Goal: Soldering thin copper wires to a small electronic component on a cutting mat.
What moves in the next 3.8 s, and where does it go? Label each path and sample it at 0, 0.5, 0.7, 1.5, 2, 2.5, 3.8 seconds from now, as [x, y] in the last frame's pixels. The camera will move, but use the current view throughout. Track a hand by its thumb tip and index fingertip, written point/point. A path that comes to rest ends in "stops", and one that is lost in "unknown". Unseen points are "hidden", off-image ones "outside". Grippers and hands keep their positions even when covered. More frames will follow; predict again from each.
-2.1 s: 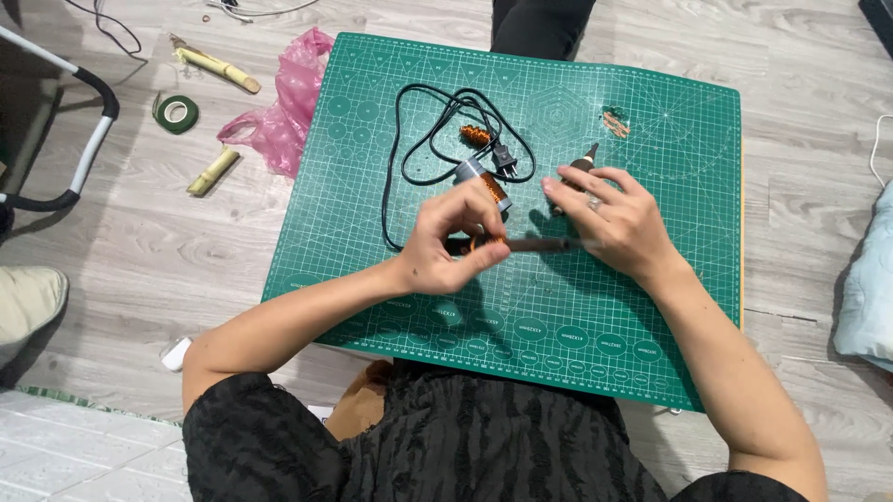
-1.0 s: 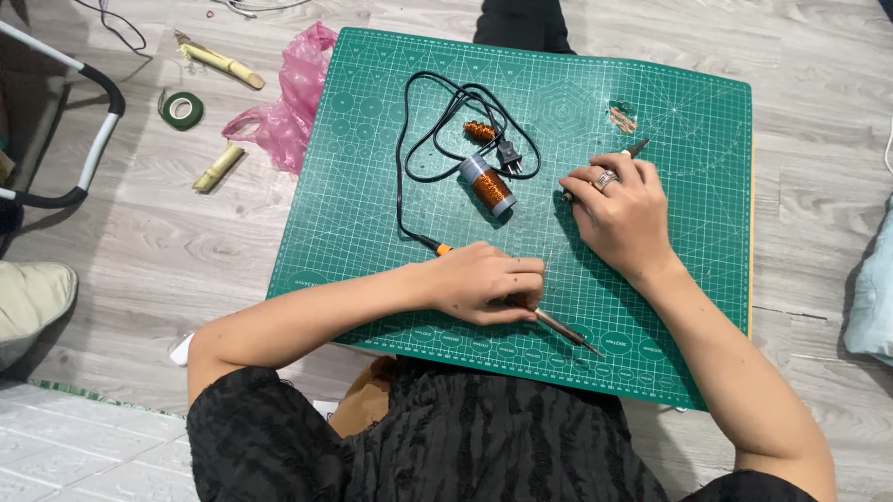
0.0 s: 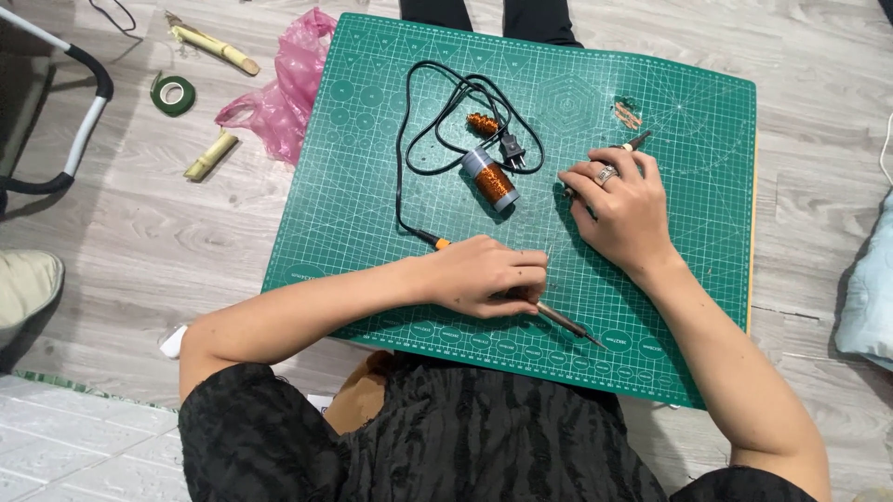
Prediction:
black and orange soldering iron: [509, 290] [509, 287] [508, 285] [507, 284] [509, 284] [508, 276] [501, 227]
motor armature with metal shaft: [607, 165] [605, 165] [606, 163] [606, 162] [607, 160] [604, 160] [572, 117]
left hand: [535, 306]/[527, 297] [537, 303]/[527, 293] [536, 301]/[527, 291] [535, 300]/[524, 290] [534, 300]/[528, 291] [538, 286]/[529, 281] [534, 225]/[532, 218]
right hand: [582, 188]/[566, 178] [579, 187]/[565, 178] [578, 187]/[564, 177] [581, 185]/[566, 178] [581, 185]/[566, 176] [585, 191]/[566, 181] [622, 194]/[582, 168]

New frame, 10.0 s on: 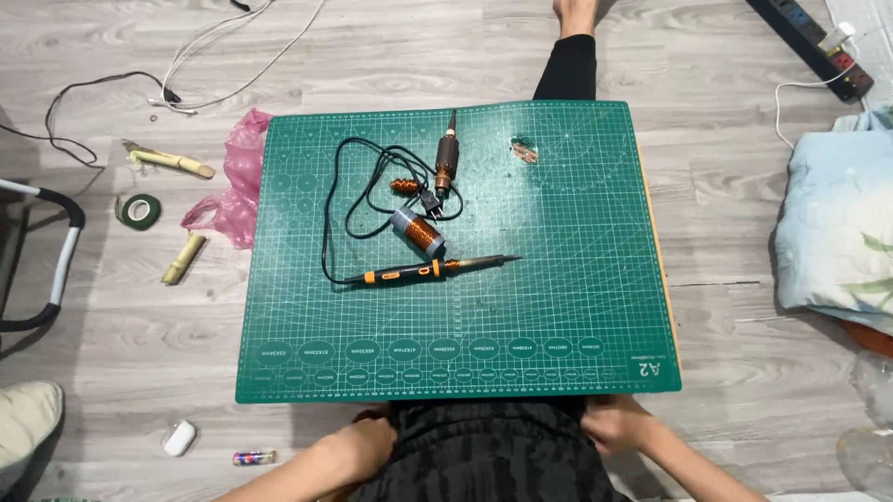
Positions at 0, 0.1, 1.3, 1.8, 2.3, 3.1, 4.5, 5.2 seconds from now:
left hand: [383, 448]/[378, 452] [378, 445]/[367, 450] [265, 294]/[257, 279] [390, 285]/[393, 254] [442, 264]/[438, 258] [445, 270]/[444, 263] [449, 286]/[445, 281] [447, 289]/[454, 259]
right hand: [589, 427]/[593, 427] [598, 453]/[600, 445] [619, 258]/[639, 229] [590, 200]/[576, 208] [448, 256]/[442, 268] [497, 241]/[471, 251] [459, 268]/[454, 269] [467, 247]/[473, 249]

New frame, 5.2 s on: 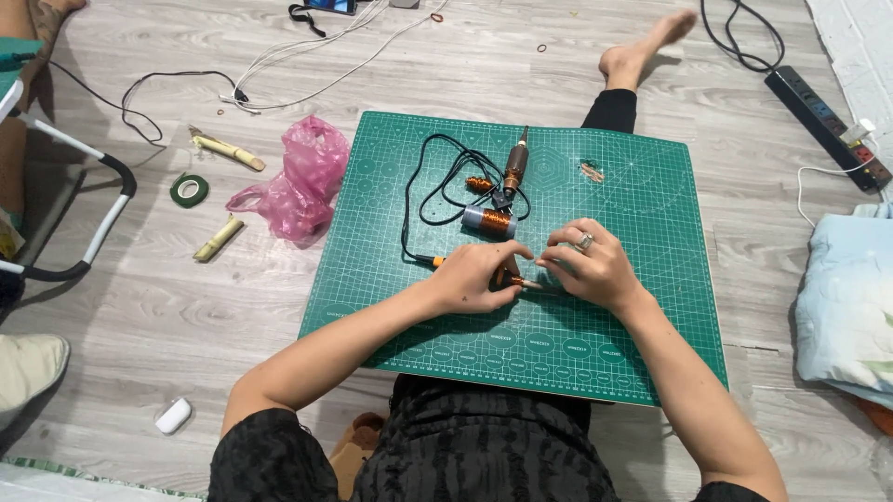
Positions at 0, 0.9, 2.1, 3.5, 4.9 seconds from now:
black and orange soldering iron: [504, 278] [483, 250] [494, 255] [499, 283] [504, 278]
left hand: [516, 289]/[526, 262] [499, 253]/[510, 246] [509, 256]/[519, 257] [515, 293]/[513, 281] [521, 282]/[524, 279]
right hand: [540, 253]/[547, 255] [550, 242]/[551, 244] [526, 257]/[523, 263] [530, 255]/[546, 255] [524, 257]/[521, 260]

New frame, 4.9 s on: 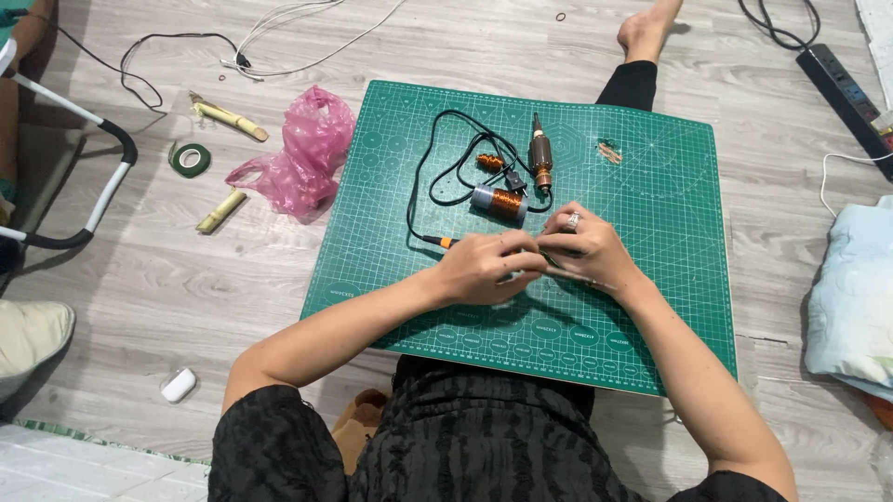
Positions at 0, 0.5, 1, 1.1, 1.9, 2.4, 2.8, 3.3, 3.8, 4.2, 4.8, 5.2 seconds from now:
black and orange soldering iron: [518, 264] [509, 282] stops
motor armature with metal shaft: [540, 153] [540, 153] [540, 153] [540, 153] [540, 153] [540, 153] [540, 153] [546, 156] [559, 163] stops
left hand: [536, 268]/[539, 265] [529, 288]/[538, 247] stops
right hand: [540, 242]/[536, 244] [539, 234]/[544, 235] [544, 231]/[550, 232] [544, 231]/[548, 234] [572, 204]/[568, 202] [566, 209]/[560, 210] [564, 208]/[561, 207] [599, 206]/[581, 197] [598, 218]/[593, 212] [577, 214]/[572, 210] [605, 190]/[604, 191] [619, 198]/[604, 195]

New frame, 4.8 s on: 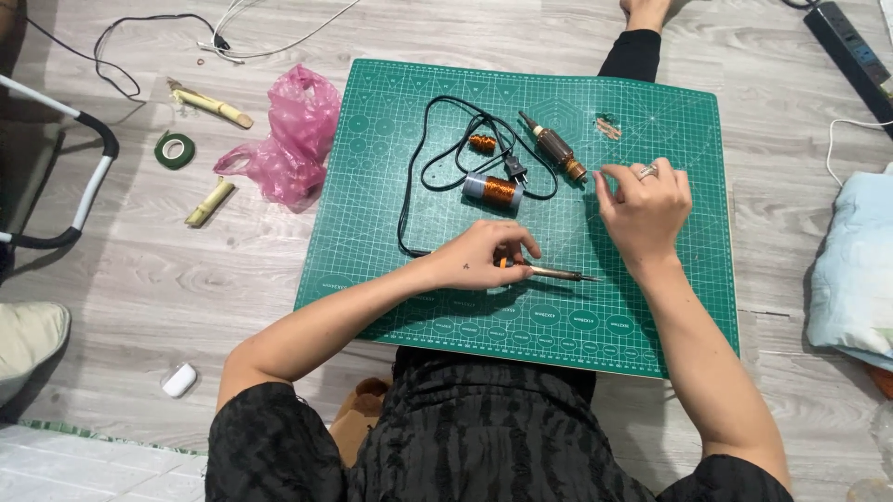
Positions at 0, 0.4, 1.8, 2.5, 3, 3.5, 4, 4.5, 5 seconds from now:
right hand: [606, 171]/[604, 172] [620, 179]/[603, 176] [604, 184]/[603, 181] [607, 189]/[595, 189] [629, 192]/[616, 194] [596, 190]/[591, 184] [613, 185]/[600, 183] [614, 183]/[594, 188] [622, 184]/[616, 176]

